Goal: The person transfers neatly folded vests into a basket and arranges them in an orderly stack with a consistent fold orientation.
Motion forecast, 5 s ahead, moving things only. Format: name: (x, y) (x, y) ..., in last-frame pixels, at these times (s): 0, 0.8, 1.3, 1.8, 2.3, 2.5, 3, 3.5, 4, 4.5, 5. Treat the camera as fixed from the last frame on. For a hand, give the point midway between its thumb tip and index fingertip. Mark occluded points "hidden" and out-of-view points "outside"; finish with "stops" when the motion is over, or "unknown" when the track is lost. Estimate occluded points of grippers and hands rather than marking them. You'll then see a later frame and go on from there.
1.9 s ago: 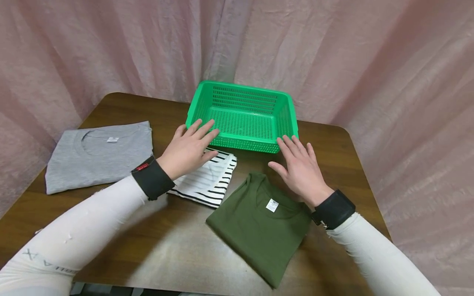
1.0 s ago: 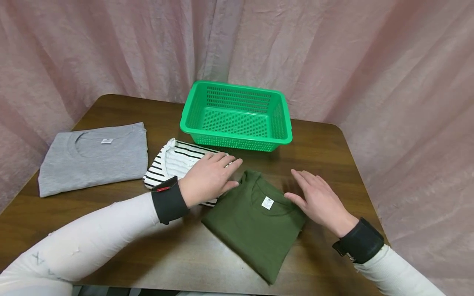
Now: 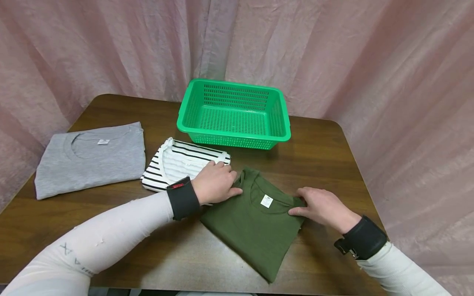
folded olive green vest: (256, 221) (258, 216) (259, 210) (260, 209) (260, 209) (260, 210) (259, 210) (258, 209) (258, 210) (260, 208) (264, 200)
right hand: (289, 208) (286, 196) (286, 185) (298, 195) (295, 206) (294, 206) (292, 208) (290, 204) (287, 202) (290, 200) (297, 193)

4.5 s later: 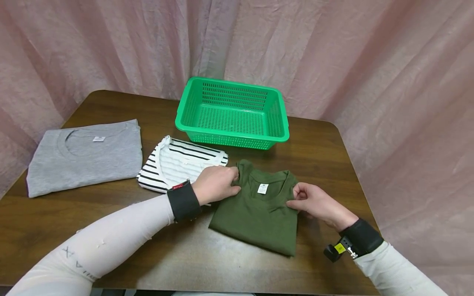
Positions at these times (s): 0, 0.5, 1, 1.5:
folded olive green vest: (258, 209) (262, 201) (263, 187) (260, 168)
left hand: (232, 186) (235, 178) (234, 163) (229, 147)
right hand: (288, 200) (294, 194) (299, 180) (296, 161)

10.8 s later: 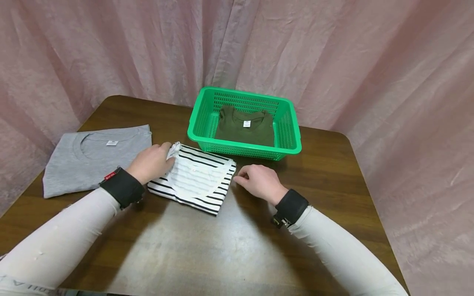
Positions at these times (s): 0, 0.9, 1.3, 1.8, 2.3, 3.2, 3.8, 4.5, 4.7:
folded black-and-white striped vest: (194, 178) (197, 179) (203, 182) (217, 186) (226, 188) (236, 190) stops
left hand: (170, 151) (171, 159) (177, 161) (190, 166) (199, 167) (205, 174) stops
right hand: (234, 180) (230, 185) (236, 185) (251, 189) (259, 189) (272, 195) (267, 195) (264, 191) (263, 192)

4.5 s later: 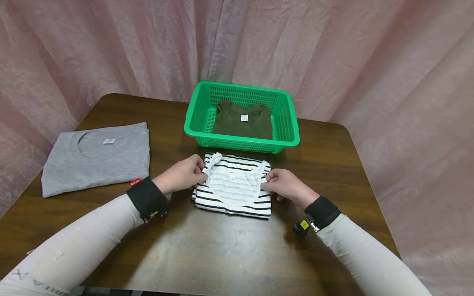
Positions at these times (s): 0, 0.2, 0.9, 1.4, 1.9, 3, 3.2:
folded black-and-white striped vest: (234, 185) (233, 186) (232, 191) (233, 191) (233, 191) (244, 181) (247, 177)
left hand: (203, 173) (201, 174) (202, 179) (203, 181) (204, 179) (209, 169) (211, 165)
right hand: (262, 185) (261, 186) (262, 193) (262, 193) (262, 192) (278, 181) (276, 176)

